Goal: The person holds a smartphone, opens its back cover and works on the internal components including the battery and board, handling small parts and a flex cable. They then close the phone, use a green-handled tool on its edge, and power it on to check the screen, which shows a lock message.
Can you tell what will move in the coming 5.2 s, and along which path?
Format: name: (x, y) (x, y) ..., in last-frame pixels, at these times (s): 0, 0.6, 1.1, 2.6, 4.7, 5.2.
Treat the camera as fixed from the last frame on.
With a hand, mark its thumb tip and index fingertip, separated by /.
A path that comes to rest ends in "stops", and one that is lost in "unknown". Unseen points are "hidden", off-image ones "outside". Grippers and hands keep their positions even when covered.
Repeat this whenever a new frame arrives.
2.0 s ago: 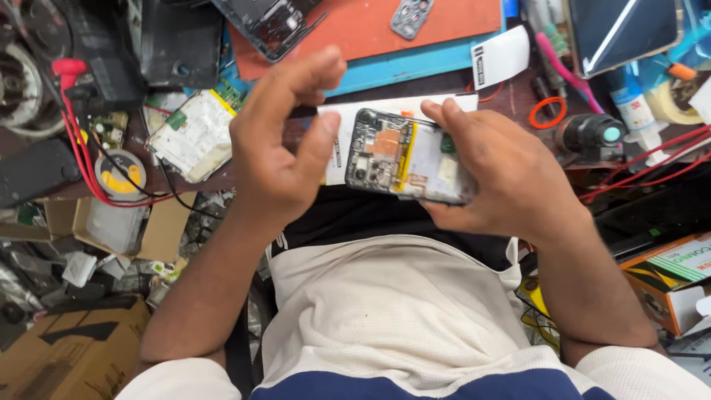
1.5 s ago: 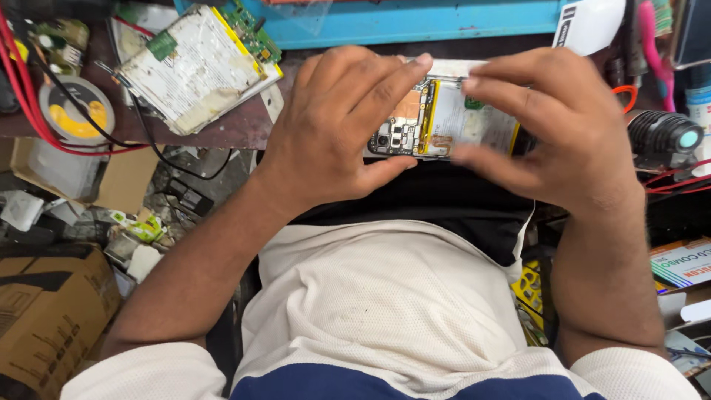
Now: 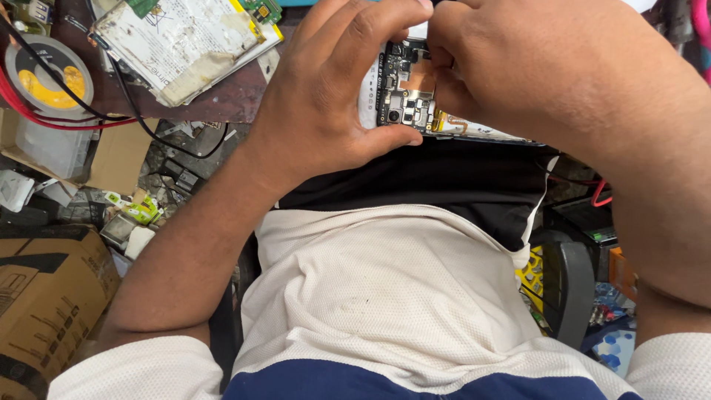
opened smartphone: (433, 98) (498, 97) (516, 125) (569, 119) (569, 119) (597, 118)
red charging cable with pink plug: hidden hidden (666, 194) outside outside outside
left hand: (413, 143)/(411, 23) (488, 150)/(526, 50) (522, 167)/(613, 86) (625, 62)/(641, 34) unknown
right hand: (430, 81)/(466, 58) (588, 96)/(601, 80) (635, 195)/(660, 183) (707, 142)/outside outside outside

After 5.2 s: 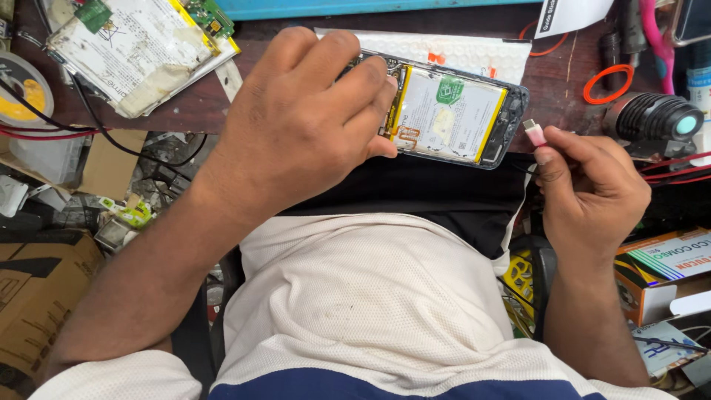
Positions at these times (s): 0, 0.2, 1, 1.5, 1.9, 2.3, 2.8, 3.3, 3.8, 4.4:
opened smartphone: (439, 113) (439, 115) (441, 114) (430, 114) (425, 116) (433, 113) (428, 103) (437, 106) (452, 97) (462, 97)
red charging cable with pink plug: (537, 136) (541, 135) (548, 136) (537, 137) (532, 140) (533, 129) (547, 123) (622, 114) stops
left hand: (387, 156)/(375, 90) (381, 155)/(365, 96) (360, 170)/(365, 76) (364, 154)/(405, 32) (360, 156)/(409, 28) (354, 145)/(409, 13) (352, 137)/(388, 21) (374, 177)/(384, 81) (370, 186)/(365, 74) (355, 176)/(317, 68)
right hand: (544, 149)/(553, 134) (548, 145)/(560, 128) (550, 142)/(567, 128) (553, 137)/(564, 130) (545, 139)/(555, 129) (540, 127)/(551, 117) (551, 130)/(574, 126) (459, 174)/(485, 162) (414, 147)/(405, 149) (422, 137)/(407, 128)

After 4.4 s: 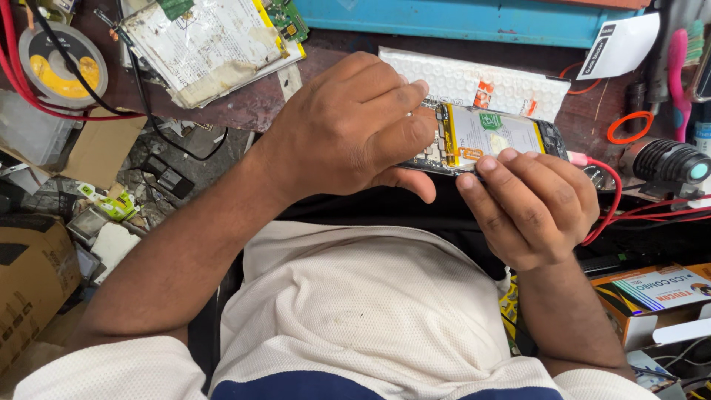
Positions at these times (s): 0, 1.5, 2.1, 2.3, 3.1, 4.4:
opened smartphone: (478, 140) (469, 119) (470, 112) (474, 111) (541, 82) (549, 88)
left hand: (427, 204)/(415, 124) (419, 192)/(414, 48) (417, 192)/(391, 28) (419, 189)/(397, 30) (424, 83)/(423, 48) (437, 88)/(437, 52)
right hand: (471, 178)/(463, 171) (451, 173)/(445, 162) (458, 168)/(453, 157) (462, 163)/(454, 155) (693, 133)/(688, 87) outside

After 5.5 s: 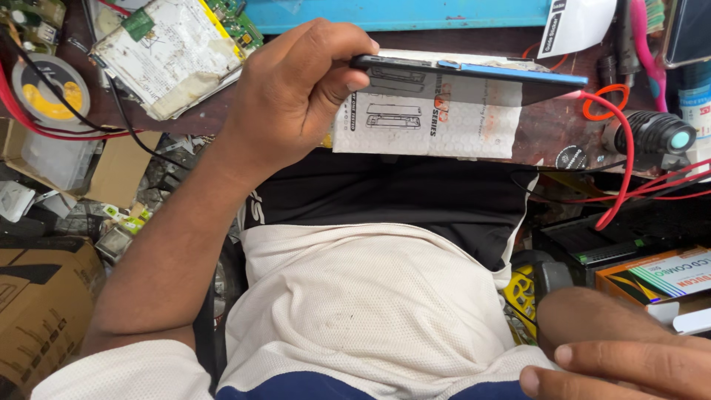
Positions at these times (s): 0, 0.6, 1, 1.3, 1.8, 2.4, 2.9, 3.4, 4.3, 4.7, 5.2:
opened smartphone: (471, 74) (469, 84) (432, 125) (440, 103) (446, 97) stops
small camera module with flex cable: outside outside outside outside outside outside (496, 164) (501, 284) (512, 318) (496, 293) (526, 290)
left hand: (369, 80)/(359, 53) (365, 81)/(362, 62) (334, 138)/(352, 123) (352, 142)/(370, 96) outside outside (489, 116)/(511, 109) (468, 248)/(481, 252) (466, 281)/(474, 288) (435, 255)/(453, 261) (436, 289)/(455, 286)
right hand: (586, 368)/(563, 339) (577, 348)/(578, 327) (479, 162)/(502, 148) (473, 128)/(481, 124) (481, 118)/(498, 104) (491, 111)/(491, 108) (529, 177)/(556, 123) (506, 292)/(524, 241) (512, 337)/(525, 283) (495, 293)/(524, 271) (505, 269)/(527, 252)

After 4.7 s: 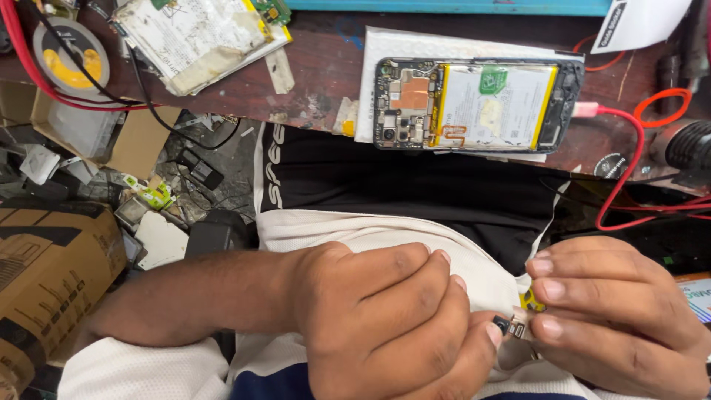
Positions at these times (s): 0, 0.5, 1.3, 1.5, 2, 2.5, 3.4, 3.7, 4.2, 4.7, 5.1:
small camera module with flex cable: (511, 327) (533, 315) (490, 291) (484, 278) hidden hidden (469, 307) hidden hidden hidden hidden
left hand: (450, 291)/(470, 301) (448, 328)/(470, 331) (439, 281)/(427, 287) (422, 287)/(450, 269) (450, 283)/(447, 267) (450, 274)/(449, 273) (419, 289)/(415, 299) (438, 276)/(466, 287) (312, 227)/(307, 195) (219, 86)/(217, 67) (202, 12)/(201, 17)
right hand: (510, 326)/(546, 309) (525, 306)/(552, 291) (496, 280)/(527, 281) (485, 287)/(515, 275) (478, 285)/(512, 269) (465, 298)/(502, 266) (470, 309)/(505, 292) (473, 313)/(508, 283) (488, 198)/(532, 185) unknown

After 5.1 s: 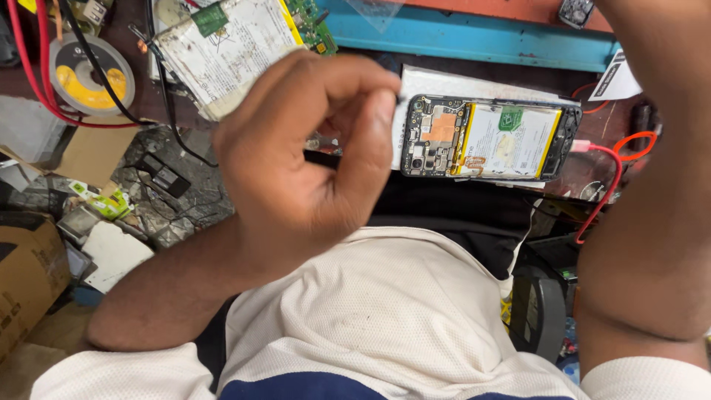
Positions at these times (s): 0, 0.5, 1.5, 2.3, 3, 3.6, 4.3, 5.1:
opened smartphone: (490, 140) (484, 142) (472, 153) (507, 121) (475, 139) (442, 140) (437, 140) (451, 135)
red charging cable with pink plug: (615, 161) (593, 183) (561, 214) (556, 219) stops
tiny black rubber cap: (398, 98) hidden hidden (443, 107) (467, 122) (450, 107) (430, 90) (406, 109)
left hand: (381, 96)/(378, 99) (441, 106)/(436, 105) (437, 118)/(457, 110) (428, 118)/(441, 109) (457, 116)/(452, 115) (428, 156)/(426, 151) (412, 103)/(412, 91) (395, 106)/(398, 104)
right hand: (582, 42)/(589, 35) (583, 171)/(584, 159) (541, 204)/(564, 202) (585, 177)/(593, 151) (521, 195)/(517, 181) (460, 155)/(475, 136) (459, 146)/(475, 124) (462, 134)/(485, 109)

